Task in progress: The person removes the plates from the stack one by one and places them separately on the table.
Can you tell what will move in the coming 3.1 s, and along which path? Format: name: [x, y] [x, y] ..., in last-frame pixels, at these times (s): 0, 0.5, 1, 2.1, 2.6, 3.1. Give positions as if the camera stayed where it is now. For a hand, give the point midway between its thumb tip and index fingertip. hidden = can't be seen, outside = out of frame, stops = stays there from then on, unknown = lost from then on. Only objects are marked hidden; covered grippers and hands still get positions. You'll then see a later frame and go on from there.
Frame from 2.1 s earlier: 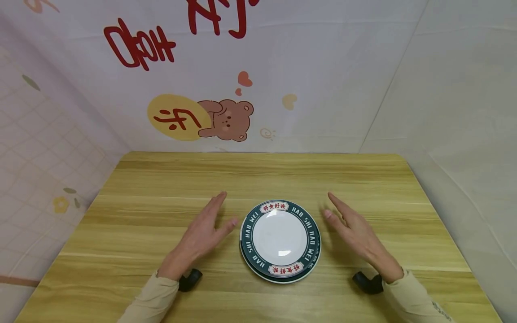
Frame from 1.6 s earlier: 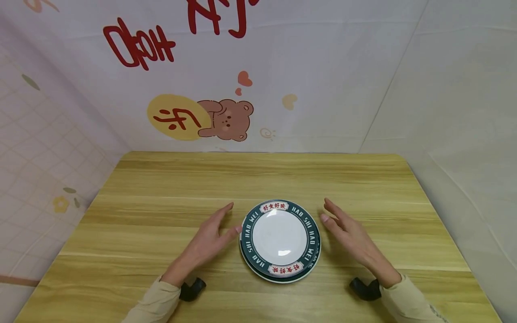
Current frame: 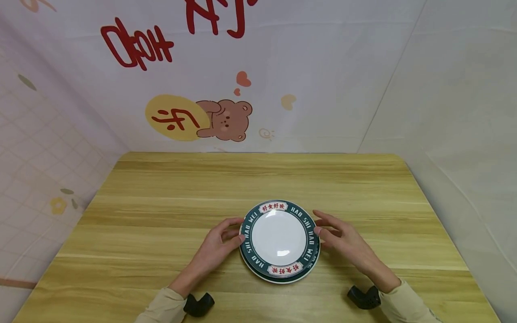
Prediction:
white plate with green lettered rim: [279, 239] [280, 237] [281, 238] [291, 235] [304, 224] [314, 219]
right hand: [316, 222] [314, 224] [314, 227] [326, 226] [340, 219] [351, 214]

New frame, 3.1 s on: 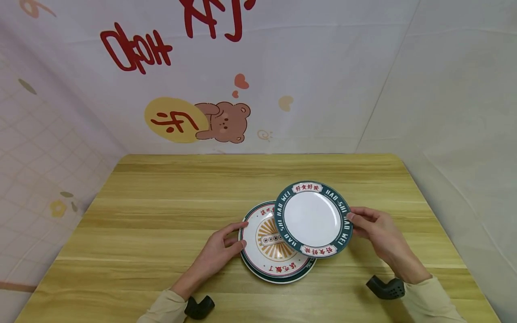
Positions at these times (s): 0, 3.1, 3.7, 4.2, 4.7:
white plate with green lettered rim: [313, 219] [376, 200] stops
right hand: [349, 213] [409, 192] stops

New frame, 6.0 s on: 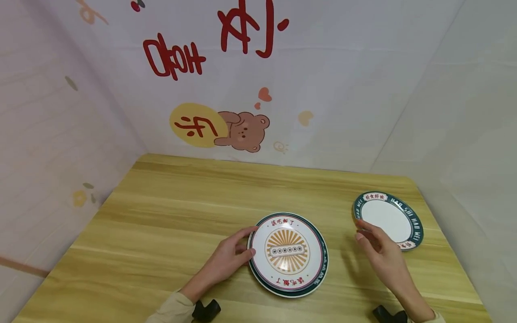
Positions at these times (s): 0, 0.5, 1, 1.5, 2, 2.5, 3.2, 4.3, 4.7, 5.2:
right hand: [359, 227] [332, 236] [321, 241] [320, 240] [321, 239] [319, 243] [321, 242] [322, 242] [325, 244] [328, 246]

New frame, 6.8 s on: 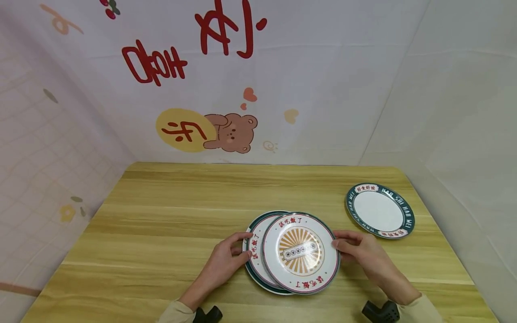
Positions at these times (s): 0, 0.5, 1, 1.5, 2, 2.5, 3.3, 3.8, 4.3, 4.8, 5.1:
white plate with orange sunburst: [301, 251] [311, 226] [310, 213] [310, 202] [309, 193] [310, 189] [309, 188] [308, 188] [308, 191] [306, 193] [305, 197]
right hand: [335, 238] [347, 217] [344, 204] [342, 194] [341, 188] [342, 185] [339, 185] [339, 185] [337, 188] stops

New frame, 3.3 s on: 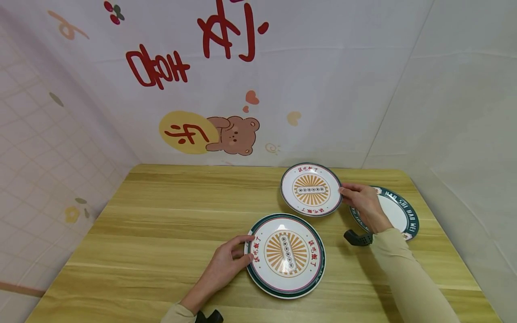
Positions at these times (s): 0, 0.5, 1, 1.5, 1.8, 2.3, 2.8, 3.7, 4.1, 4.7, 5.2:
right hand: [342, 187] [341, 188] [340, 191] [338, 192] [337, 193] [337, 193] [338, 197] [327, 220] [321, 229] [317, 235] [318, 238]

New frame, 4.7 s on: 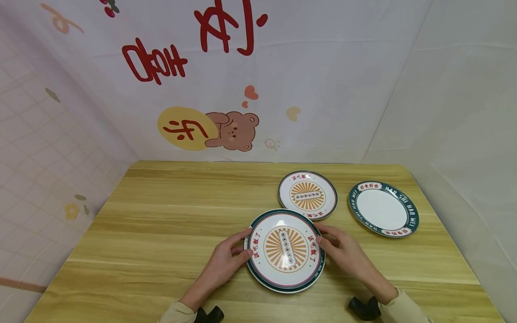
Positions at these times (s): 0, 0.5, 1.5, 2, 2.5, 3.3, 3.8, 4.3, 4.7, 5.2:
white plate with orange sunburst: [285, 249] [287, 250] [288, 252] [290, 252] [293, 253] [302, 253] [313, 255] [329, 255] [342, 258] [356, 260]
right hand: [317, 231] [318, 234] [319, 242] [321, 242] [324, 243] [334, 241] [347, 241] [363, 243] [375, 245] [387, 248]

